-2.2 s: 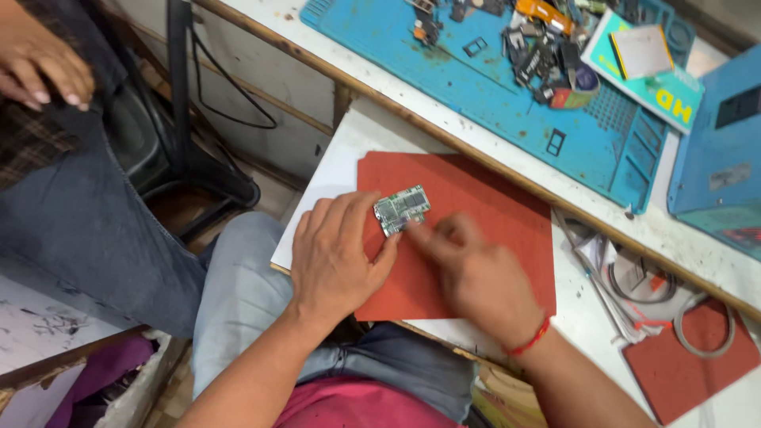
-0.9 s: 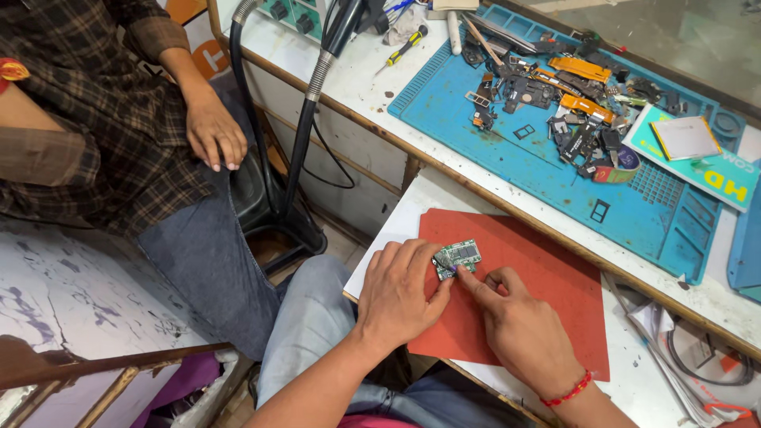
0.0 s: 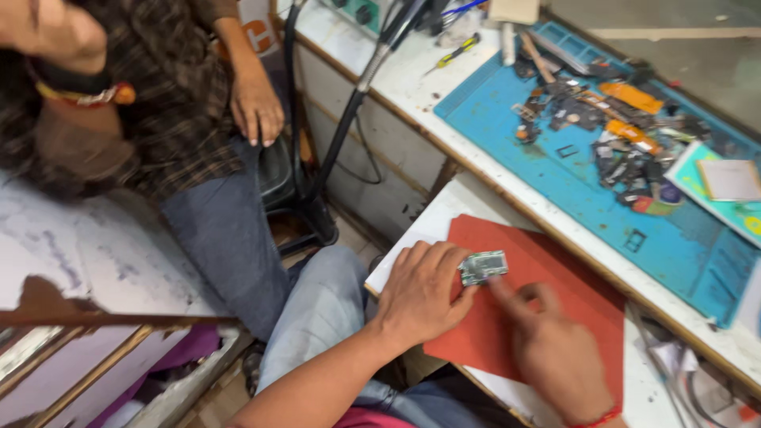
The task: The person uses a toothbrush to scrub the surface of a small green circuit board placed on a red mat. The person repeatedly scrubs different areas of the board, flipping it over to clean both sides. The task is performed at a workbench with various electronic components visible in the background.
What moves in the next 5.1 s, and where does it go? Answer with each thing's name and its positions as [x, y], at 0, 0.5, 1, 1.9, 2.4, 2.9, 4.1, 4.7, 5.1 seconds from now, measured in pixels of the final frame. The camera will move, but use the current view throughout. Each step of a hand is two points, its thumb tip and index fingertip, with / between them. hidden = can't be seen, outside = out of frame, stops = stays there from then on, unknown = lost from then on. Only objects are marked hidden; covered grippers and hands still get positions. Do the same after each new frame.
small green circuit board: [483, 266] [488, 263] [485, 267] [485, 268] [486, 265] [490, 261] [476, 288] [490, 269] [490, 269]
purple toothbrush: [489, 277] [512, 266] [519, 271] [494, 287] [509, 263] [506, 257] [498, 295] [508, 266] [484, 262]
right hand: [521, 318]/[494, 274] [532, 306]/[517, 266] [550, 308]/[532, 276] [528, 328]/[495, 279] [530, 314]/[505, 275] [533, 311]/[508, 270] [521, 327]/[505, 283] [533, 315]/[517, 270] [513, 317]/[494, 271]

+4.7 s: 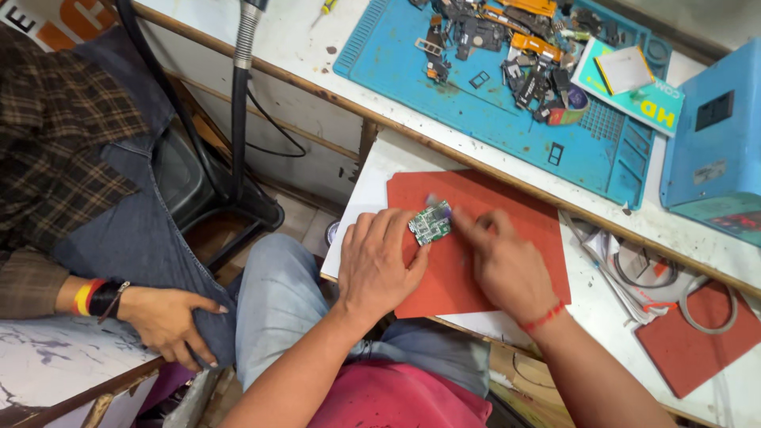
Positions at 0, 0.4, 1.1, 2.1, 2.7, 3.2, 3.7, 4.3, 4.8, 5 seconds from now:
small green circuit board: [430, 224] [430, 224] [431, 227] [433, 231] [430, 254] [429, 249] [429, 250] [430, 253] [430, 249] [434, 247]
purple toothbrush: [446, 213] [423, 217] [445, 211] [455, 227] [447, 255] [452, 244] [426, 254] [450, 249] [460, 240] [437, 265]
left hand: [422, 251]/[409, 216] [422, 255]/[409, 213] [422, 252]/[409, 213] [424, 253]/[410, 211] [423, 275]/[417, 224] [425, 274]/[418, 227] stops
right hand: [479, 251]/[455, 214] [462, 260]/[434, 223] [483, 247]/[450, 220] [484, 266]/[456, 228] [467, 295]/[448, 254] [471, 295]/[450, 254] [460, 287]/[438, 249] [467, 288]/[450, 248] [484, 279]/[465, 239] [460, 303]/[440, 260]

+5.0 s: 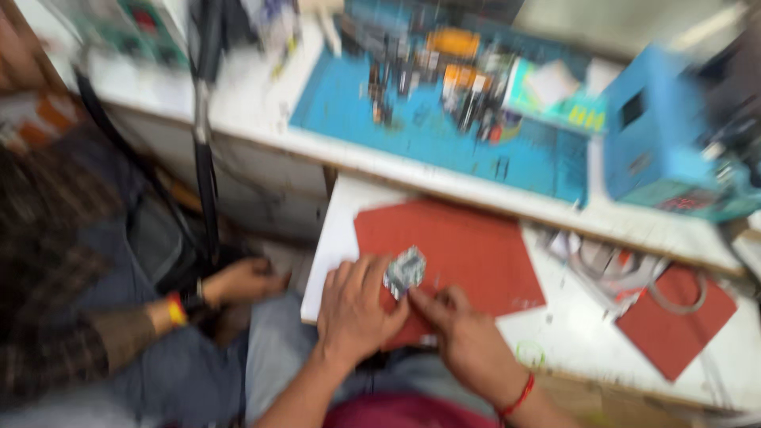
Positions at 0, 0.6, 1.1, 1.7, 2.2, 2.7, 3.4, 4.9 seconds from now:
purple toothbrush: [411, 288] [414, 290] [424, 267] [402, 278] [416, 289] [417, 275] [417, 269] [401, 279]
left hand: [402, 296]/[388, 257] [400, 305]/[387, 269] [400, 304]/[382, 264] [399, 303]/[380, 263] [400, 303]/[381, 262] [398, 308]/[381, 266] [398, 304]/[382, 264] [392, 318]/[385, 296]
right hand: [439, 320]/[414, 282] [440, 320]/[420, 288] [449, 312]/[421, 278] [447, 302]/[417, 269] [456, 319]/[425, 279] [448, 309]/[418, 273] [442, 317]/[414, 273] [440, 300]/[412, 274]

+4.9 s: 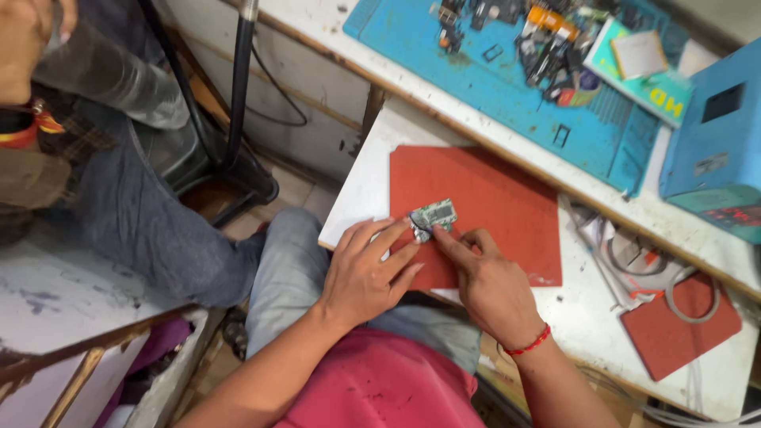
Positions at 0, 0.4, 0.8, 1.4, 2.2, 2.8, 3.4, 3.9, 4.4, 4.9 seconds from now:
small green circuit board: [433, 219] [431, 232] [437, 229] [435, 232] [426, 225] [430, 218] [431, 230] [433, 238] [436, 242] [436, 233]
purple toothbrush: [429, 231] [455, 225] [438, 233] [450, 230] [424, 243] [458, 219] [458, 221] [458, 241] [446, 257] [436, 243]
left hand: [414, 267]/[413, 243] [425, 258]/[417, 215] [428, 257]/[419, 213] [426, 256]/[416, 214] [420, 245]/[410, 215] [418, 244]/[404, 214] [420, 255]/[409, 226] [437, 256]/[422, 240] [420, 269]/[416, 233] [422, 261]/[413, 227]
right hand: [465, 261]/[442, 227] [472, 268]/[455, 231] [473, 270]/[448, 235] [481, 273]/[456, 232] [459, 280]/[441, 236] [470, 272]/[456, 227] [473, 266]/[459, 225] [476, 286]/[455, 243] [477, 290]/[455, 251] [473, 280]/[452, 240]

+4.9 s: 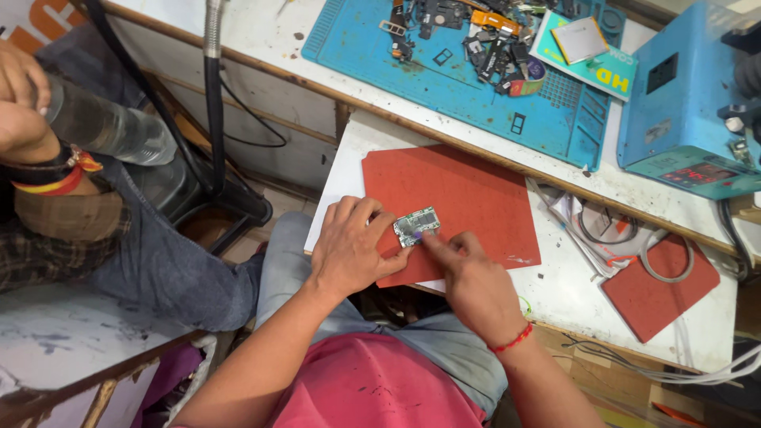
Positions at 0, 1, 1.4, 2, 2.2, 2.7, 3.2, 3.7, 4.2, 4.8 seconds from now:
small green circuit board: [416, 226] [411, 225] [410, 225] [424, 228] [424, 231] [420, 224] [419, 215] [435, 223] [422, 224] [417, 227]
purple toothbrush: [419, 235] [425, 221] [427, 233] [418, 243] [410, 242] [419, 242] [413, 226] [413, 230] [419, 237] [433, 215]
right hand: [457, 266]/[434, 231] [452, 256]/[434, 224] [456, 260]/[435, 228] [445, 269]/[425, 234] [448, 272]/[425, 234] [443, 271]/[418, 232] [450, 264]/[430, 222] [453, 258]/[430, 220] [456, 266]/[435, 227] [454, 259]/[438, 217]

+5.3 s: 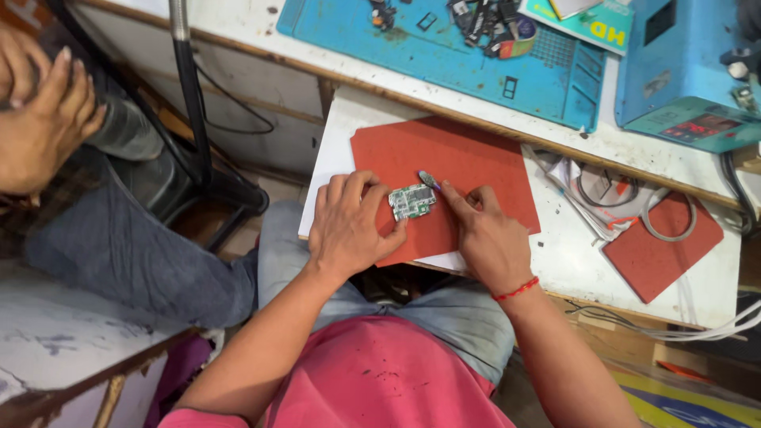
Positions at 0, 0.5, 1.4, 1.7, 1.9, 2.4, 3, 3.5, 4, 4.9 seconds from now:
small green circuit board: [411, 201] [394, 198] [399, 197] [400, 196] [407, 192] [416, 210] [416, 210] [415, 192] [415, 178] [422, 191]
purple toothbrush: [438, 187] [423, 183] [417, 180] [402, 204] [415, 186] [443, 196] [471, 226] [433, 217] [427, 217] [427, 214]
left hand: [401, 224]/[387, 191] [399, 223]/[386, 189] [400, 219]/[386, 181] [399, 221]/[385, 179] [401, 220]/[386, 180] [419, 228]/[400, 180] [406, 245]/[384, 199] [407, 224]/[391, 193] stops
right hand: [458, 226]/[433, 195] [451, 210]/[418, 191] [450, 197]/[415, 188] [451, 204]/[413, 193] [451, 206]/[417, 190] [462, 232]/[443, 201] [485, 253]/[490, 225] [471, 259]/[455, 223] [453, 243]/[438, 211] [467, 246]/[442, 209]

